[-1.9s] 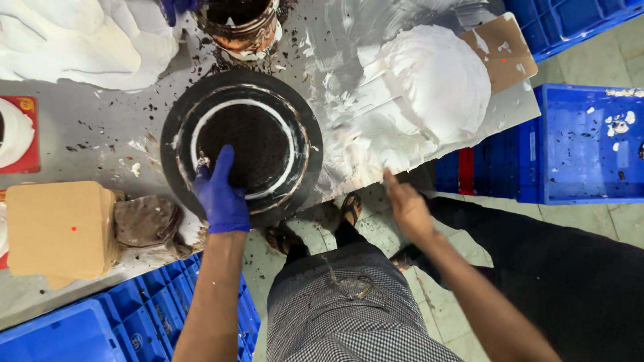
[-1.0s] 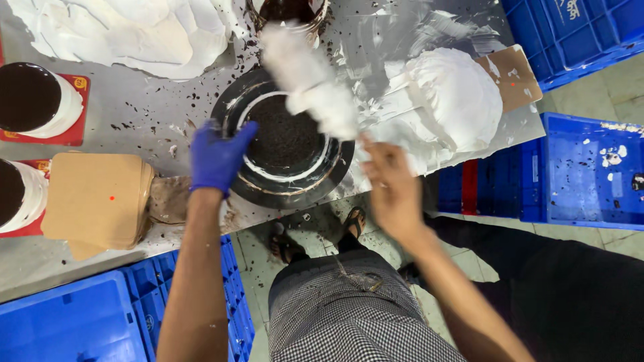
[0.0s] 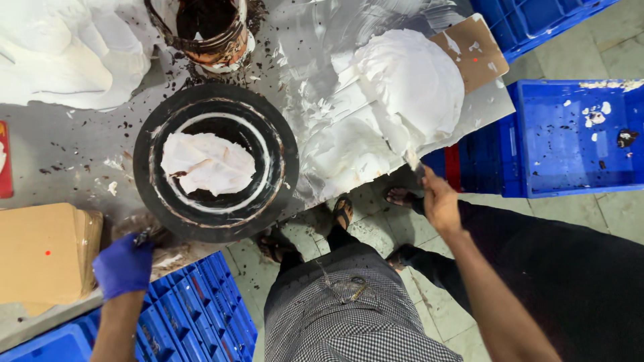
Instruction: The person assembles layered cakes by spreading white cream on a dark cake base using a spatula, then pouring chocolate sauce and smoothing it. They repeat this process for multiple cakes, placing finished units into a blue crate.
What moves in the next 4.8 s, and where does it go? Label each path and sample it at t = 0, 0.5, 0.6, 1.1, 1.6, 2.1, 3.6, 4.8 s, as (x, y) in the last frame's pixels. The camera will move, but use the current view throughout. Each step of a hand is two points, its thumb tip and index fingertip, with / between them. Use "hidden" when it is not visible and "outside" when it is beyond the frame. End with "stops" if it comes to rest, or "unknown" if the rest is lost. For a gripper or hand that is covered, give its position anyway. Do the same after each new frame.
metal icing spatula: (402, 146) (396, 150) (395, 132) (267, 163) (404, 119) (392, 127) (258, 192) (250, 194)
black cake turntable: (216, 163) (219, 162) (223, 160) (211, 166) (219, 163) (226, 158) (231, 159) (225, 161)
round chocolate layer cake: (213, 161) (214, 161) (218, 158) (207, 162) (216, 159) (225, 152) stops
left hand: (153, 239)/(144, 238) (160, 192)/(160, 175) (193, 188)/(188, 171) (151, 238)/(154, 218) (216, 240)/(218, 233) (173, 198)/(173, 193) (204, 222)/(212, 223) (170, 224)/(183, 215)
right hand: (428, 183)/(424, 168) (408, 179)/(406, 157) (413, 176)/(410, 146) (326, 199)/(294, 176) (419, 153)/(413, 134) (405, 149)/(397, 137) (319, 220)/(279, 202) (305, 218)/(272, 204)

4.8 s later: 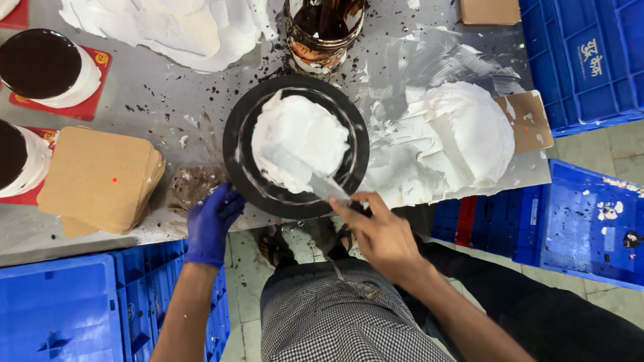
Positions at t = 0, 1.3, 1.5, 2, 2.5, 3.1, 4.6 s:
metal icing spatula: (316, 181) (346, 168) (339, 178) (456, 173) (395, 171) (419, 65) (280, 130)
black cake turntable: (296, 147) (292, 142) (289, 141) (285, 142) (281, 142) (309, 138) (309, 137)
round chocolate layer cake: (299, 142) (294, 136) (292, 135) (287, 137) (280, 134) (316, 129) (319, 133)
left hand: (219, 190)/(230, 186) (323, 249)/(317, 232) (287, 240)/(292, 231) (270, 223)/(269, 215) (209, 196)/(209, 189) (271, 195)/(276, 189) (298, 190)/(292, 190)
right hand: (358, 218)/(335, 196) (383, 212)/(368, 192) (380, 223)/(355, 198) (462, 208)/(462, 190) (406, 198)/(403, 185) (467, 99)/(455, 78) (305, 121)/(290, 126)

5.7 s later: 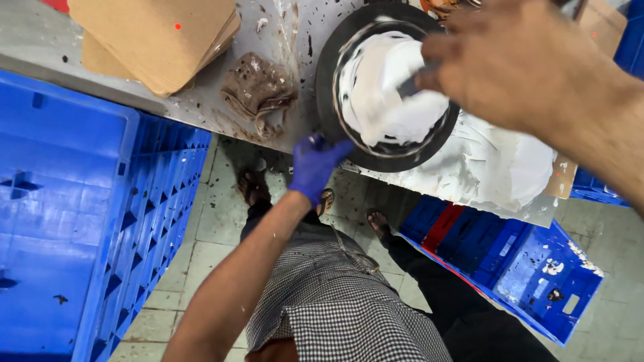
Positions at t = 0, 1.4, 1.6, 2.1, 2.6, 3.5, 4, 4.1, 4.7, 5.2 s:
metal icing spatula: (411, 86) (411, 100) (404, 59) (404, 91) (396, 104) (494, 190) (421, 205) (414, 219) (398, 233) (418, 155)
black cake turntable: (387, 87) (386, 88) (387, 89) (386, 88) (384, 92) (362, 92) (318, 80) (318, 79) (358, 92) (371, 92)
round chocolate layer cake: (393, 88) (396, 85) (397, 86) (395, 91) (389, 95) (363, 88) (317, 79) (315, 76) (358, 93) (373, 93)
left hand: (346, 135)/(339, 128) (330, 109)/(327, 101) (353, 144)/(347, 140) (333, 126)/(327, 118) (279, 53)/(299, 51) (240, 99)/(242, 115) (235, 146)/(245, 144) (235, 159)/(246, 153) (283, 132)/(299, 142) (333, 165)/(334, 157)
right hand: (458, 74)/(426, 73) (451, 81)/(440, 81) (449, 55)/(442, 54) (447, 70)/(447, 74) (441, 85)/(443, 75) (490, 220)/(491, 208) (401, 230)/(415, 219) (396, 251)/(410, 239) (397, 252)/(378, 254) (407, 199)/(430, 171)

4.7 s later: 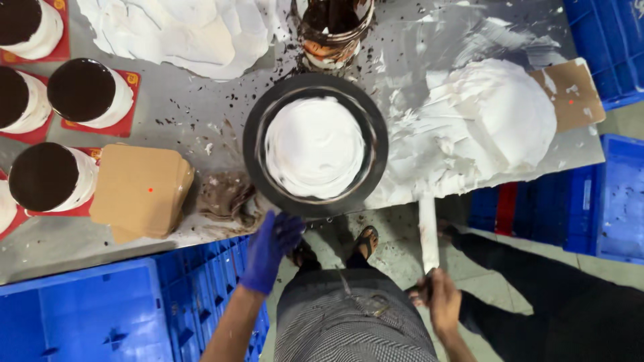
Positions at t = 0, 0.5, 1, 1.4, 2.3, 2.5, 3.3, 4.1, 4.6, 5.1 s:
metal icing spatula: (430, 244) (380, 176) (396, 204) (454, 212) (449, 235) (496, 224) (374, 151) (362, 161) (354, 165) (351, 169)
left hand: (268, 212)/(290, 210) (322, 218)/(325, 207) (296, 220)/(297, 210) (302, 212)/(302, 206) (261, 186)/(274, 181) (264, 107)/(271, 115) (400, 245)/(382, 192) (395, 249)/(383, 199) (387, 253)/(376, 205) (385, 252)/(373, 209)
right hand: (436, 265)/(421, 274) (393, 220)/(398, 185) (413, 254)/(423, 224) (449, 238)/(462, 215) (445, 277)/(455, 259) (482, 263)/(485, 247) (402, 200)/(396, 180) (389, 206)/(385, 183) (387, 215)/(378, 190) (379, 216)/(374, 193)

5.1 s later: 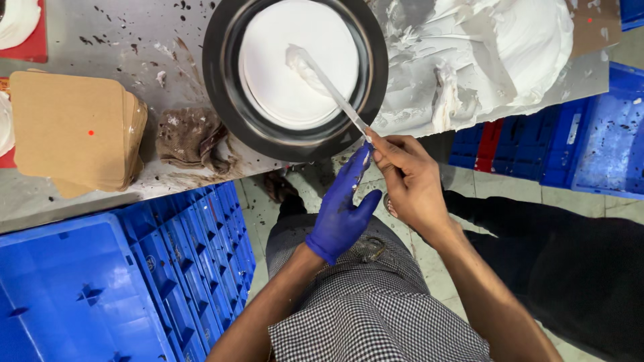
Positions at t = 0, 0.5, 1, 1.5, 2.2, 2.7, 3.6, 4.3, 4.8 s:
metal icing spatula: (342, 103) (325, 132) (457, 127) (445, 156) (386, 108) (402, 148) (175, 166) (411, 180) (458, 97)
brown stained cloth: (192, 138) (192, 138) (192, 138) (192, 138) (192, 138) (193, 141) (189, 177) (180, 134) (196, 138)
left hand: (378, 196)/(366, 150) (356, 201)/(343, 161) (297, 161)/(296, 153) (213, 137)/(213, 122) (242, 73)/(249, 68) (228, 170)/(211, 137) (210, 183)/(198, 169) (216, 162)/(189, 132) (178, 58)/(188, 62)
right hand: (375, 157)/(369, 131) (357, 175)/(343, 164) (449, 152)/(459, 134) (431, 199)/(440, 181) (391, 156)/(403, 123) (407, 194)/(420, 167) (217, 194)/(226, 193) (420, 217)/(404, 221) (462, 140)/(440, 144)

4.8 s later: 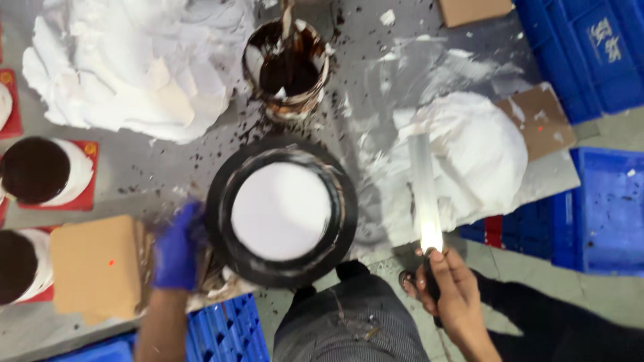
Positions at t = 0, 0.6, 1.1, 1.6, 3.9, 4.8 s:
metal icing spatula: (428, 213) (407, 187) (403, 196) (388, 225) (336, 221) (336, 226)
black cake turntable: (281, 211) (281, 211) (281, 211) (281, 211) (283, 197) (284, 197)
round chocolate layer cake: (281, 211) (281, 211) (281, 211) (281, 211) (280, 191) (288, 186)
chocolate-coated ladle: (288, 30) (254, 66) (245, 66) (215, 110) (241, 93) hidden
left hand: (192, 196)/(200, 195) (233, 49)/(232, 48) (211, 71)/(198, 72) (181, 142)/(181, 140) (278, 269)/(283, 265) (238, 262)/(244, 255)
right hand: (437, 253)/(419, 256) (422, 222)/(409, 229) (414, 227)/(403, 237) (373, 249)/(369, 249) (379, 252)/(356, 232) (374, 257)/(357, 240)

